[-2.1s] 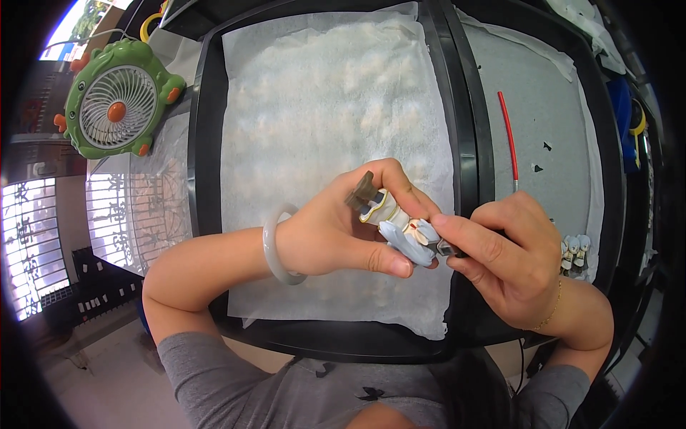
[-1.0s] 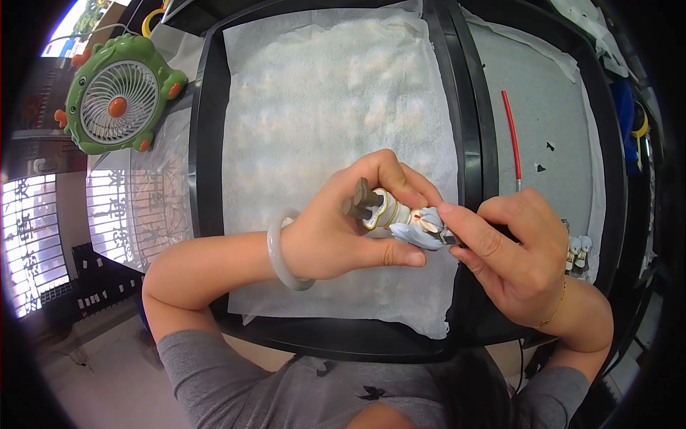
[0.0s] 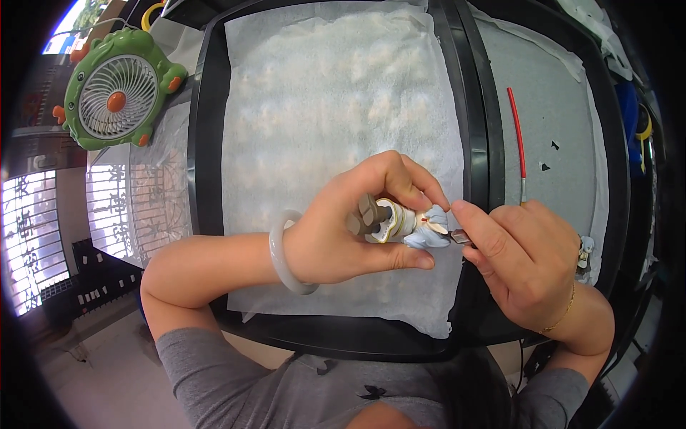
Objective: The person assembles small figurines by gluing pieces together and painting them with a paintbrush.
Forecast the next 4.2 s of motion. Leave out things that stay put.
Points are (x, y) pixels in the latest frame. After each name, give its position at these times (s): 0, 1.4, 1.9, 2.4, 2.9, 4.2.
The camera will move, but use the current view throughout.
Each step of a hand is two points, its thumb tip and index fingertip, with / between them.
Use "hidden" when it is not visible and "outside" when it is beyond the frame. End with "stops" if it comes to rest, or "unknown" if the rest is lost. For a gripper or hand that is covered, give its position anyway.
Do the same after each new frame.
blue-haired figurine: (403, 222) (408, 232) (406, 226) (406, 223) (416, 214) (424, 203)
black craft knife: (464, 237) (469, 249) (489, 247) (482, 245) (475, 248) (514, 233)
left hand: (422, 273)/(419, 211) (417, 285)/(425, 218) (416, 287)/(426, 217) (419, 289)/(424, 217) (417, 266)/(439, 196) (427, 238)/(427, 145)
right hand: (471, 251)/(464, 209) (470, 265)/(471, 211) (472, 263)/(483, 234) (477, 260)/(492, 222) (471, 272)/(483, 217) (503, 221)/(515, 196)

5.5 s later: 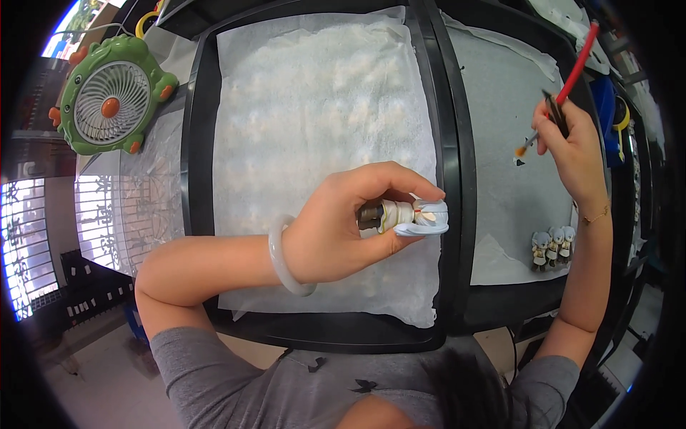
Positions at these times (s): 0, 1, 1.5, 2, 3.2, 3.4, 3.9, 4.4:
blue-haired figurine: (405, 216) (404, 229) (418, 253) (418, 249) (397, 230) stops
black craft knife: (556, 115) (473, 232) (470, 240) (463, 237) (449, 235) stops
red paintbrush: (561, 97) (498, 102) stops
left hand: (409, 237)/(428, 197) (405, 256)/(429, 219) (407, 251)/(429, 227) (402, 243)/(428, 222) (398, 257)/(418, 221) stops
right hand: (536, 119)/(538, 124) (444, 258)/(494, 236) (440, 261)/(493, 245) (444, 257)/(485, 243) (436, 256)/(482, 241) (432, 260)/(482, 241) (432, 261)/(480, 241) (434, 255)/(477, 243)

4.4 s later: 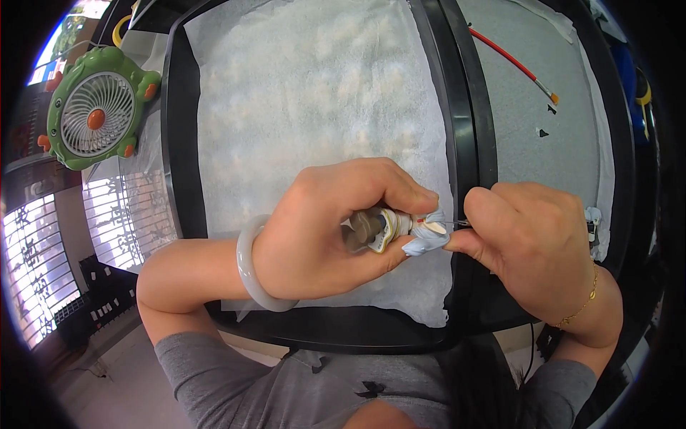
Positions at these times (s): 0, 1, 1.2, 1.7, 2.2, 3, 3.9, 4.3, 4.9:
blue-haired figurine: (402, 228) (397, 230) (399, 229) (381, 180) (394, 185) (409, 210) (402, 222) (404, 225) (399, 221)
black craft knife: (466, 223) (458, 233) (456, 228) (543, 84) (607, 111) (559, 131) (470, 225) stops
red paintbrush: (518, 62) (518, 62) (518, 62) (518, 62) (621, 73) (585, 93) (503, 75) stops
left hand: (404, 253)/(424, 210) (399, 251)/(420, 210) (399, 250)/(420, 209) (395, 208)/(409, 145) (404, 218)/(431, 165) (401, 230)/(438, 178) (409, 250)/(428, 194) (406, 241)/(419, 198) (401, 231)/(418, 188)
right hand: (448, 252)/(499, 238) (448, 251)/(492, 239) (448, 245)/(490, 236) (516, 103)/(527, 89) (587, 79)/(581, 75) (521, 134)/(523, 135) (500, 247)/(483, 213) (495, 245)/(479, 215) (484, 238)/(472, 192)

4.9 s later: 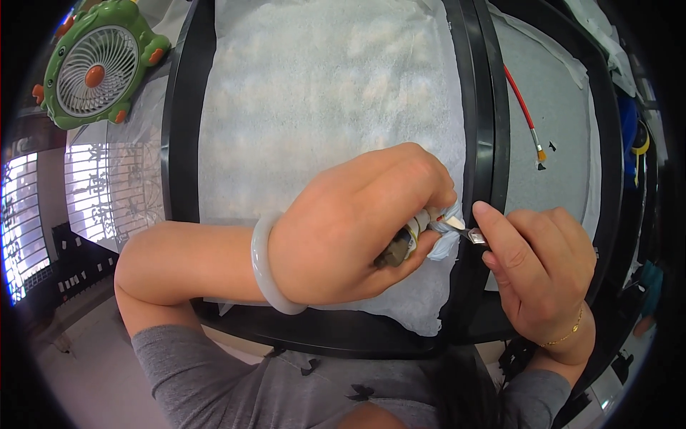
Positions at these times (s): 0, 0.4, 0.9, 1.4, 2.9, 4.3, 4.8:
blue-haired figurine: (421, 230) (423, 229) (422, 234) (422, 232) (429, 230) (420, 248) (422, 249)
black craft knife: (480, 238) (477, 236) (482, 245) (479, 238) (586, 182) (480, 257) (476, 256)
red paintbrush: (526, 113) (526, 113) (526, 113) (526, 113) (594, 164) (540, 119) (540, 119)
left hand: (419, 239)/(447, 202) (416, 241)/(444, 201) (422, 248)/(448, 202) (422, 245)/(444, 204) (422, 259)/(464, 199) (406, 270)/(447, 230) (412, 273)/(442, 231)
right hand: (493, 254)/(489, 211) (486, 250)/(482, 206) (490, 258)/(491, 213) (486, 255)/(490, 213) (515, 211)/(520, 190) (459, 272)/(505, 260) (455, 271)/(505, 257)

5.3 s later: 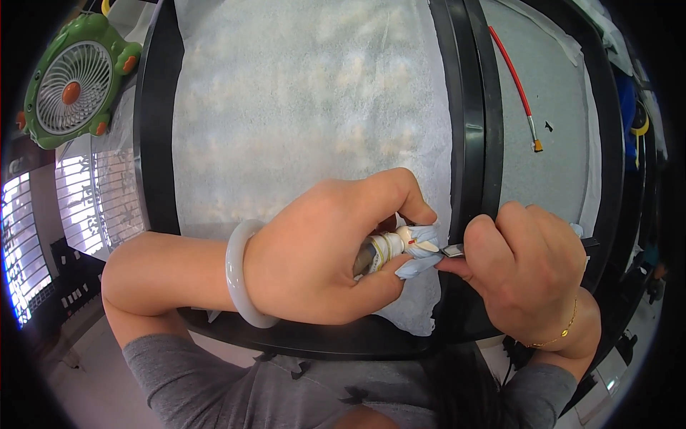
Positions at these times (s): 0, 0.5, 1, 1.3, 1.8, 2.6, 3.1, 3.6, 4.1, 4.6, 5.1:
blue-haired figurine: (400, 247) (404, 255) (404, 250) (406, 251) (409, 246) (401, 237) (417, 244) (404, 243) (396, 235) (413, 245) (412, 241)
black craft knife: (458, 251) (460, 260) (464, 254) (459, 255) (467, 254) (465, 244) (478, 252) (469, 249) (478, 257) (475, 251) (484, 244)
left hand: (390, 272)/(420, 223) (390, 274)/(426, 231) (393, 271)/(424, 222) (396, 268)/(424, 224) (401, 268)/(428, 219) (394, 252)/(422, 203) (407, 260)/(439, 209) (394, 261)/(423, 210) (387, 256)/(416, 204) (409, 263)/(434, 214) (402, 254)/(432, 207)
right hand: (442, 264)/(492, 250) (442, 281)/(495, 267) (453, 263)/(499, 254) (453, 265)/(495, 259) (448, 270)/(499, 256) (456, 263)/(474, 208) (470, 272)/(485, 215) (467, 265)/(473, 199) (465, 277)/(487, 233) (477, 269)/(493, 236) (482, 244)/(500, 210)

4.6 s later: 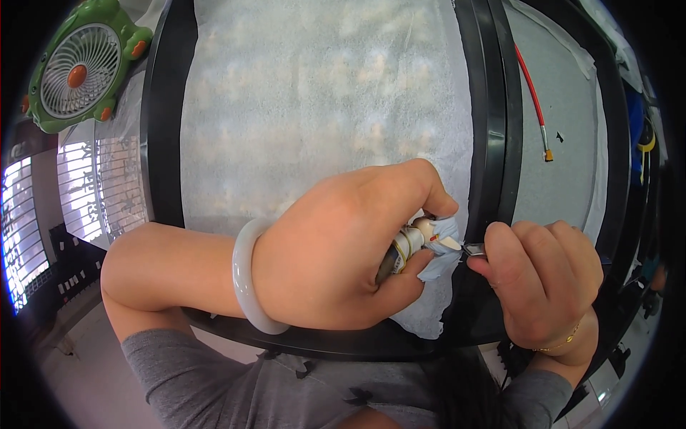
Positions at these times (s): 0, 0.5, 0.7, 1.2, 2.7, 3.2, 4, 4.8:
blue-haired figurine: (420, 241) (419, 238) (396, 191) (404, 207) (414, 222) (416, 226) (418, 234) (429, 205)
black craft knife: (479, 250) (487, 243) (560, 103) (632, 234) (484, 229) (453, 235) (459, 233) (588, 260)
red paintbrush: (536, 101) (536, 101) (536, 101) (593, 202) (527, 105) stops
left hand: (415, 259)/(442, 212) (409, 250)/(440, 204) (395, 224)/(429, 167) (406, 247)/(447, 172) (413, 262)/(426, 200) unknown
right hand: (480, 267)/(497, 235) (486, 243)/(504, 211) (538, 110)/(550, 110) (582, 200)/(573, 179) (494, 236)/(482, 204) (472, 244)/(456, 208) (465, 242)/(454, 211) (545, 314)/(555, 243)

